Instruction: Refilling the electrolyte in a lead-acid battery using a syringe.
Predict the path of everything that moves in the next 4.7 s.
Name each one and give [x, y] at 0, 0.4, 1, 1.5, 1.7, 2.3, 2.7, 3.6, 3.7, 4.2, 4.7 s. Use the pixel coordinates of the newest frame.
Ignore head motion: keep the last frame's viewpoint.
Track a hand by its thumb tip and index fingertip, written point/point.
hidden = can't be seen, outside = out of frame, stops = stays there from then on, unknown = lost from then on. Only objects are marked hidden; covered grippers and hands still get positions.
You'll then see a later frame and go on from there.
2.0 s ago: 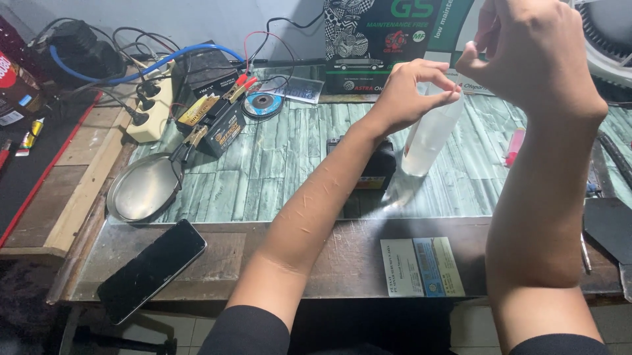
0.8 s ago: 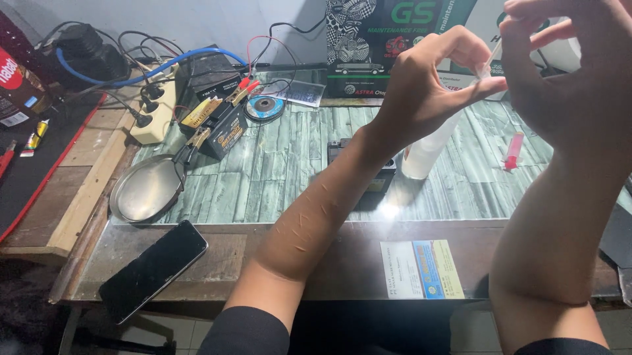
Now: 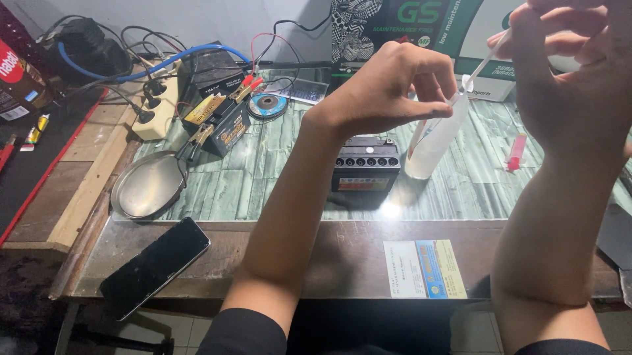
small clear syringe with white plunger: [466, 84] [459, 86] [451, 90] [443, 93] [441, 93] [429, 96] [430, 101] [416, 112] [416, 109] [413, 111] [414, 115]
left hand: [454, 115]/[446, 107] [440, 115]/[433, 111] [433, 117]/[424, 115] [424, 116]/[418, 116] [420, 115]/[417, 116] [404, 112]/[408, 116] [416, 119]/[412, 121] [412, 141]/[408, 132] [415, 137]/[405, 132] [414, 136]/[400, 132] [413, 139]/[405, 134]
right hand: [529, 7]/[547, 8] [520, 12]/[539, 17] [505, 20]/[530, 24] [491, 26]/[515, 27] [487, 24]/[512, 30] [465, 29]/[480, 47] [456, 37]/[459, 53] [431, 83]/[437, 85] [429, 84]/[435, 84] [426, 86]/[441, 100] [424, 102]/[443, 118]

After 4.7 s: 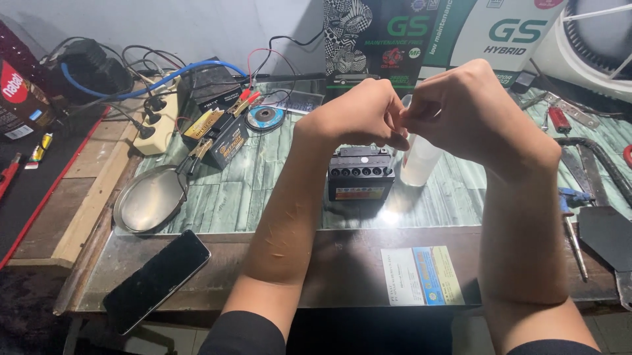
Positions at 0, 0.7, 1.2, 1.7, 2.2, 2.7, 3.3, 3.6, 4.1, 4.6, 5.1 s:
small clear syringe with white plunger: [403, 126] [397, 130] [397, 132] [398, 134] [423, 112] [475, 67] [449, 101] [445, 103] [447, 104] [450, 101] [455, 93]
left hand: [404, 150]/[396, 145] [390, 146]/[388, 143] [390, 148]/[392, 145] [389, 148]/[392, 144] [431, 121]/[422, 116] [477, 77]/[480, 62] [454, 113]/[453, 103] [448, 113]/[444, 112] [445, 114]/[444, 112] [445, 115]/[443, 113] [450, 111]/[449, 109]
right hand: [412, 114]/[431, 129] [409, 131]/[424, 141] [405, 137]/[431, 140] [414, 136]/[435, 141] [439, 108]/[445, 115] [486, 60]/[488, 66] [467, 103]/[464, 109] [448, 105]/[453, 102] [454, 96]/[466, 86] [467, 77]/[477, 57] [469, 68]/[479, 56]

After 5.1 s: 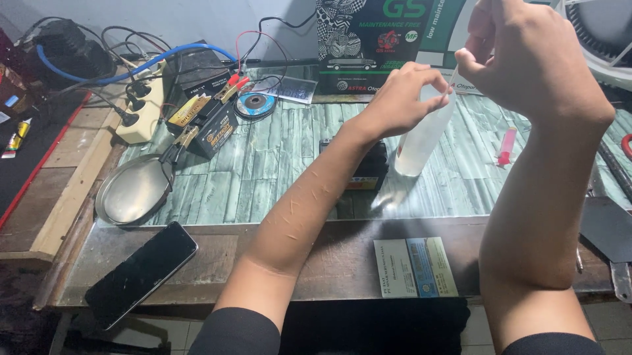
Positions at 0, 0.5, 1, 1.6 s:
small clear syringe with white plunger: [453, 81] [446, 35] [465, 47] [386, 105]
left hand: [447, 100]/[446, 98] [454, 44]/[451, 35] [477, 55]/[467, 44] [407, 27]/[400, 42]
right hand: [469, 54]/[480, 41] [453, 71]/[477, 27] [432, 91]/[459, 92] [370, 140]/[370, 140]

